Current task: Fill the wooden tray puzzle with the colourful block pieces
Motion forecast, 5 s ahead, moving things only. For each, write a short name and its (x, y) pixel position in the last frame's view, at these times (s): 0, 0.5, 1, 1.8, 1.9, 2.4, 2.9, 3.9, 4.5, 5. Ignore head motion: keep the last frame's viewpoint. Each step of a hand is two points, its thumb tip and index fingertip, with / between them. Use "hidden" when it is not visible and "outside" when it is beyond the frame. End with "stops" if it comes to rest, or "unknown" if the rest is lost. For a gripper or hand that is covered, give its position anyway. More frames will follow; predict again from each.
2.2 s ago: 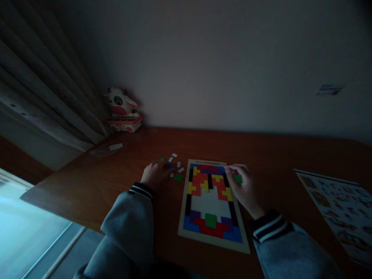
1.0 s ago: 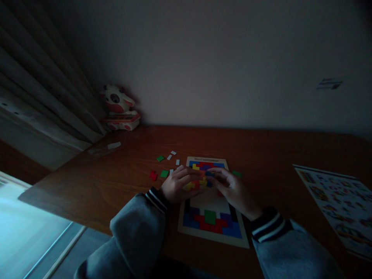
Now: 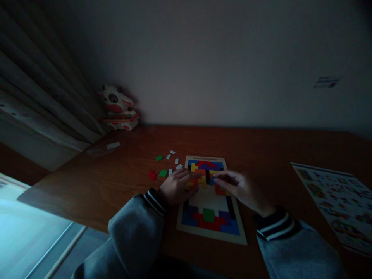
blue puzzle block: (214, 177) (215, 205) (217, 206) (215, 207) (216, 207) (219, 184) (230, 173) (221, 181) (210, 178) (200, 167)
red puzzle block: (153, 174) (153, 174) (153, 174) (153, 174) (153, 174) (152, 176) (154, 179) (213, 180) (217, 178) (219, 180)
left hand: (197, 188)/(203, 178) (202, 206)/(199, 188) (198, 199)/(188, 200) (198, 201)/(188, 201) (195, 196)/(187, 197) (150, 181)/(153, 173) (154, 185)/(156, 174) (215, 189)/(214, 176) (214, 187)/(215, 173) (203, 171)/(201, 163)
right hand: (215, 180)/(213, 177) (216, 202)/(214, 202) (216, 201)/(215, 202) (215, 203)/(215, 204) (216, 202)/(215, 203) (224, 183)/(220, 181) (235, 171)/(233, 168) (224, 179)/(218, 179) (220, 179)/(215, 179) (222, 182)/(222, 179)

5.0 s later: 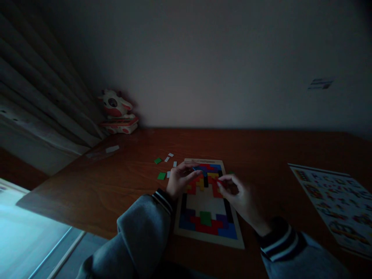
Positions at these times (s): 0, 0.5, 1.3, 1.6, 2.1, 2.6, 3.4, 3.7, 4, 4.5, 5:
blue puzzle block: (197, 169) (195, 168) (195, 168) (195, 168) (196, 168) (200, 171) (218, 181) (235, 172) (238, 170) (250, 164) (246, 166)
red puzzle block: (216, 182) (208, 189) (208, 194) (208, 194) (208, 190) stops
left hand: (201, 173)/(198, 166) (199, 171)/(197, 166) (200, 172)/(196, 167) (200, 172)/(196, 167) (200, 172)/(197, 166) (202, 175)/(200, 168) (210, 191)/(207, 179) (171, 159)/(171, 156) (146, 155)/(146, 153) (158, 164)/(159, 159) (167, 177)/(170, 168)
right hand: (219, 184)/(219, 182) (214, 197)/(205, 193) (209, 200)/(206, 192) (211, 199)/(207, 194) (213, 194)/(206, 191) (209, 208)/(209, 210) (221, 180)/(218, 181) (234, 175)/(232, 172) (244, 172)/(239, 172) (255, 168)/(255, 166) (247, 171)/(247, 166)

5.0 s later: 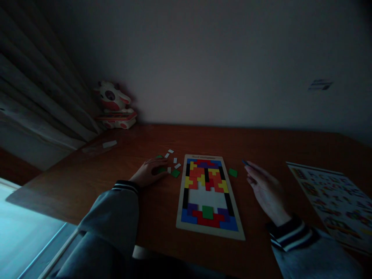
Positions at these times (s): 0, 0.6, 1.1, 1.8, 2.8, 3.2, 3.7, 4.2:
blue puzzle block: (246, 164) (216, 197) (215, 205) stops
green square block: (233, 173) (233, 173) (233, 173) (233, 173) (232, 175) (233, 181) (236, 180) (238, 177)
green square block: (160, 158) (161, 159) (165, 167) stops
right hand: (248, 168)/(247, 164) (219, 197)/(217, 193) (218, 202)/(217, 202) (216, 212)/(208, 201) (235, 177)/(232, 174) (235, 178)/(233, 171) (237, 184)/(233, 178) (242, 181)/(237, 177)

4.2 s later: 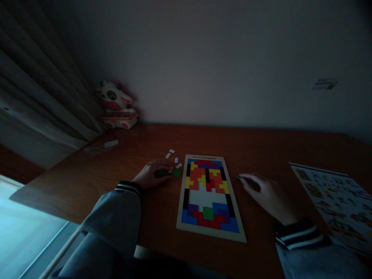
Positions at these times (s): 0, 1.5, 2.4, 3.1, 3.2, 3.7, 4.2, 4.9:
small white rectangular block: (170, 170) (175, 170) hidden hidden hidden (200, 184) stops
left hand: (171, 178)/(172, 170) (173, 174)/(175, 168) (202, 193)/(204, 190) (199, 194)/(202, 190) (199, 192)/(203, 188) (178, 166)/(180, 159) (175, 164)/(180, 161) (179, 163)/(180, 160)

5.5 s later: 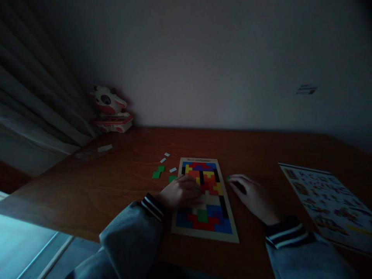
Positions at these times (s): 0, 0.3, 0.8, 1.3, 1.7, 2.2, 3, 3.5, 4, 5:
small white rectangular block: (173, 170) (173, 170) (173, 170) (173, 170) (173, 170) (168, 170) hidden hidden (209, 194) (208, 194)
left hand: (201, 203)/(202, 198) (200, 203)/(202, 197) (197, 202)/(201, 196) (171, 173)/(174, 168) (168, 173)/(178, 170) (167, 171)/(172, 169) (210, 205)/(212, 202) (207, 206)/(208, 200) (207, 209)/(212, 203) (207, 219)/(213, 212)

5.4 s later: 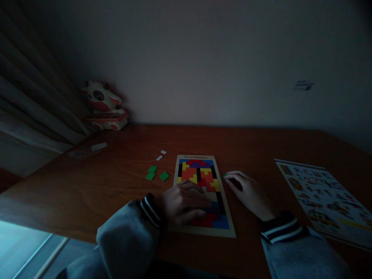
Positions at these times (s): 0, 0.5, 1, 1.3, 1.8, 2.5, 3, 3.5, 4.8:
green square block: (225, 176) (225, 176) (225, 176) (225, 177) (225, 176) (225, 177) (219, 184) (210, 196) (212, 197)
left hand: (204, 216)/(213, 208) (165, 178)/(170, 172) (165, 184)/(169, 176) (162, 171)/(166, 162) (164, 163)/(165, 162) (167, 171)/(173, 169) (168, 171)/(173, 170) (168, 171)/(173, 170) (171, 170)/(175, 168)
right hand: (228, 180)/(225, 179) (228, 181)/(225, 179) (228, 181)/(225, 179) (228, 181)/(225, 179) (228, 181)/(225, 178) (228, 181)/(225, 179) (223, 189)/(220, 183) (218, 203)/(209, 200) (210, 211)/(203, 202)

